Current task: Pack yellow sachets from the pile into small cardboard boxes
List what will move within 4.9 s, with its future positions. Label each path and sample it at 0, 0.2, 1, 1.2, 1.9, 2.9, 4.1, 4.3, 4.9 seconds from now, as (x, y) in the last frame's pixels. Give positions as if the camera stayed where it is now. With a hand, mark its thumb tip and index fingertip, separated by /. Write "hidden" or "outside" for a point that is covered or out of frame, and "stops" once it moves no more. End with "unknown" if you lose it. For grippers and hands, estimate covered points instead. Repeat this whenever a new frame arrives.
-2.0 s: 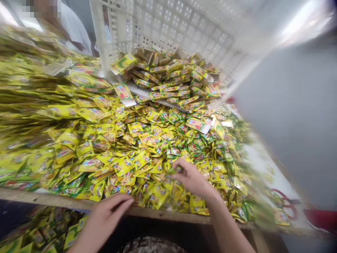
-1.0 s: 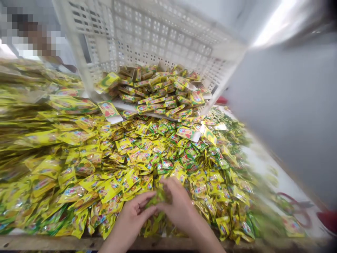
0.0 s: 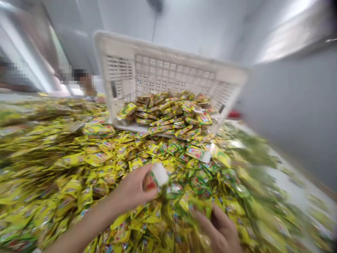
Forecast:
small yellow cardboard box: (155, 178) (170, 232) outside outside outside outside hidden hidden hidden
yellow sachet: hidden hidden hidden hidden hidden hidden hidden (187, 209) (183, 188)
left hand: (152, 183)/(156, 172) (174, 240)/(174, 217) outside outside outside outside unknown

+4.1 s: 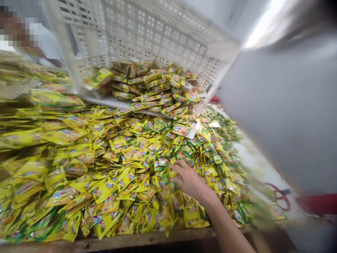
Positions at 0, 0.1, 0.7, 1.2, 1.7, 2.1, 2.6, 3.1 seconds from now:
yellow sachet: hidden (172, 178) (170, 161) (195, 162) (193, 162) (184, 214) hidden hidden
small yellow cardboard box: (183, 131) (183, 131) (183, 131) (185, 130) (172, 171) (171, 217) outside outside
right hand: (175, 177)/(169, 167) (173, 178)/(174, 169) (171, 160)/(174, 158) (197, 161)/(200, 169) (195, 166)/(193, 165) (185, 231)/(178, 222) outside outside

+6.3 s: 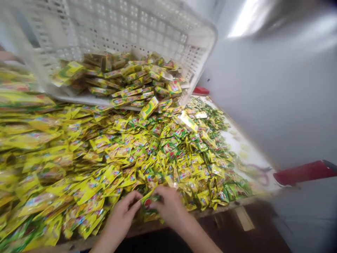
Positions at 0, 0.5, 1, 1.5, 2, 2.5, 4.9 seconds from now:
green and yellow sachet: (150, 200) (188, 173) (213, 181) (191, 164) (172, 182) (156, 218) hidden
small yellow cardboard box: (209, 141) (209, 141) (210, 141) (169, 188) (160, 199) (154, 240) hidden
left hand: (140, 202)/(143, 204) (188, 170)/(187, 172) (215, 145)/(215, 140) (180, 178)/(180, 176) (166, 198)/(166, 191) (159, 234)/(161, 213) (164, 212)/(167, 210)
right hand: (149, 206)/(151, 200) (189, 176)/(189, 176) (220, 179)/(212, 176) (194, 164)/(191, 159) (170, 184)/(165, 181) (158, 214)/(157, 212) (192, 191)/(193, 188)

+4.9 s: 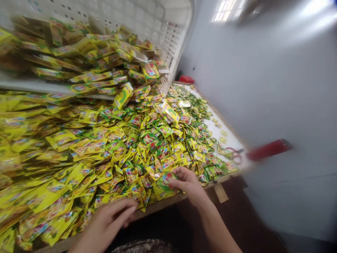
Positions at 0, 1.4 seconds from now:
green and yellow sachet: (166, 184) (175, 173)
left hand: (143, 204)/(146, 201) (171, 117)/(182, 109)
right hand: (171, 180)/(173, 177) (177, 174)/(177, 174)

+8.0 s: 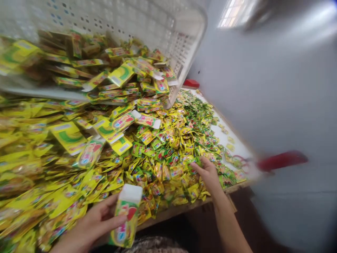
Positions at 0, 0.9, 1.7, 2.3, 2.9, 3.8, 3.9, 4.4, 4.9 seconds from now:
small yellow cardboard box: (126, 218) (90, 240) (104, 227) (124, 212) (120, 220) (120, 217) (122, 217) (128, 216) (128, 213)
green and yellow sachet: (196, 164) (152, 204) (136, 215) (128, 205) (117, 206) hidden hidden hidden hidden
left hand: (129, 213)/(133, 196) (88, 237)/(96, 211) (100, 237)/(102, 221) (121, 220)/(126, 205) (119, 215)/(122, 208) (127, 219)/(129, 203) (126, 219)/(129, 204) (119, 214)/(125, 199) (123, 197)/(125, 190)
right hand: (190, 164)/(191, 165) (149, 210)/(148, 209) (137, 216)/(141, 220) (133, 208)/(125, 209) (121, 206)/(119, 208) (117, 227)/(122, 222) (115, 229)/(122, 222) (134, 202)/(135, 201) (138, 195)/(127, 189)

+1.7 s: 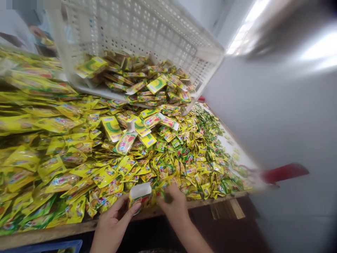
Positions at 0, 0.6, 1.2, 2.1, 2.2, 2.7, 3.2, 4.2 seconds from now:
small yellow cardboard box: (140, 199) (154, 191) (156, 193) (153, 192) (155, 192) (160, 192) (159, 191) hidden
green and yellow sachet: (164, 195) (161, 182) (154, 181) hidden hidden hidden hidden hidden
left hand: (139, 205)/(136, 195) (153, 196)/(155, 186) (154, 189)/(154, 186) (159, 195)/(158, 184) (158, 195)/(158, 185) (152, 190)/(153, 181) (155, 177)/(154, 174) unknown
right hand: (164, 196)/(168, 199) (164, 186)/(159, 185) (157, 181)/(155, 183) (153, 198)/(156, 196) (152, 199)/(155, 196) (167, 180)/(165, 181) (165, 179)/(159, 171) (185, 174)/(179, 171)

